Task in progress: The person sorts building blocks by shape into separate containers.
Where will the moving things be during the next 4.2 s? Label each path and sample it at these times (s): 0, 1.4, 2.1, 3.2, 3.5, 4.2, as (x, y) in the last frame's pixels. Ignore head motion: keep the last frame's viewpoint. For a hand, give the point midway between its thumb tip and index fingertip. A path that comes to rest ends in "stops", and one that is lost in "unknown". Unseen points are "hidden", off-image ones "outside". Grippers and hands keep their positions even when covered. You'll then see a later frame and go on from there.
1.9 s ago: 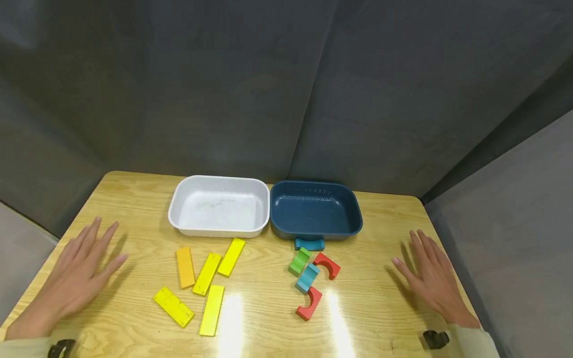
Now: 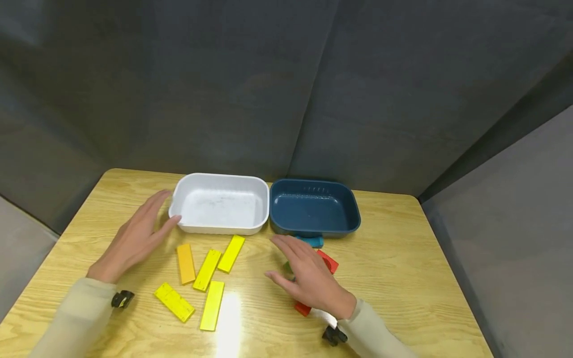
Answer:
yellow rectangular block: (231, 254) (231, 254) (229, 254) (231, 257) (232, 256) (241, 234)
right hand: (278, 253) (245, 251) (240, 251) (243, 255) (244, 254) (254, 235)

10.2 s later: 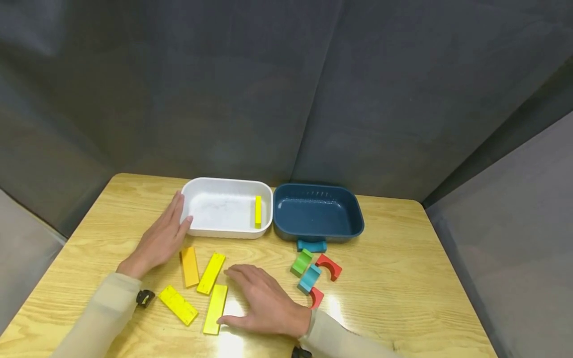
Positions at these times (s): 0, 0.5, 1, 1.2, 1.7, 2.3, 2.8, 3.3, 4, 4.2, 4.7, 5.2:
yellow rectangular block: (215, 309) (215, 309) (215, 309) (215, 309) (214, 310) (214, 310) (216, 309) (218, 308) (221, 308) (222, 304) (235, 273) (244, 232)
right hand: (232, 292) (229, 299) (226, 304) stops

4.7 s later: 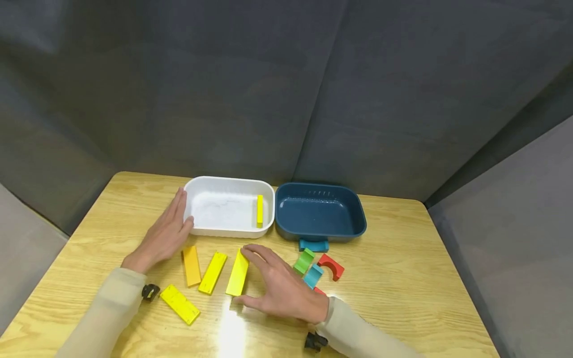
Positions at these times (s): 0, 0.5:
yellow rectangular block: (237, 272) (246, 232)
right hand: (249, 271) (258, 233)

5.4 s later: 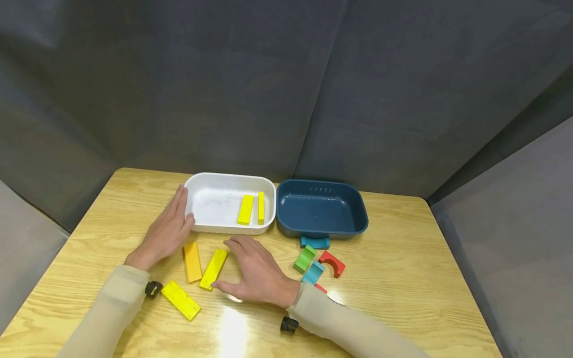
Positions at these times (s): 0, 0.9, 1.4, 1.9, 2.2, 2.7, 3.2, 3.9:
yellow rectangular block: (213, 270) (212, 269) (214, 268) (216, 267) (216, 266) (221, 254) (227, 235) (231, 211)
right hand: (231, 260) (223, 267) (225, 266) (226, 265) (228, 263) (232, 252) (237, 234) (241, 210)

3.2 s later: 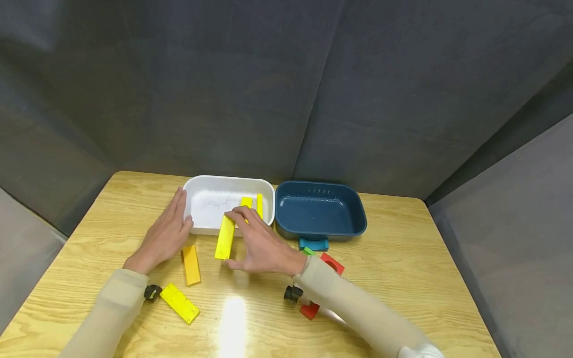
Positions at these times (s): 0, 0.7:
yellow rectangular block: (226, 238) (229, 213)
right hand: (236, 236) (240, 212)

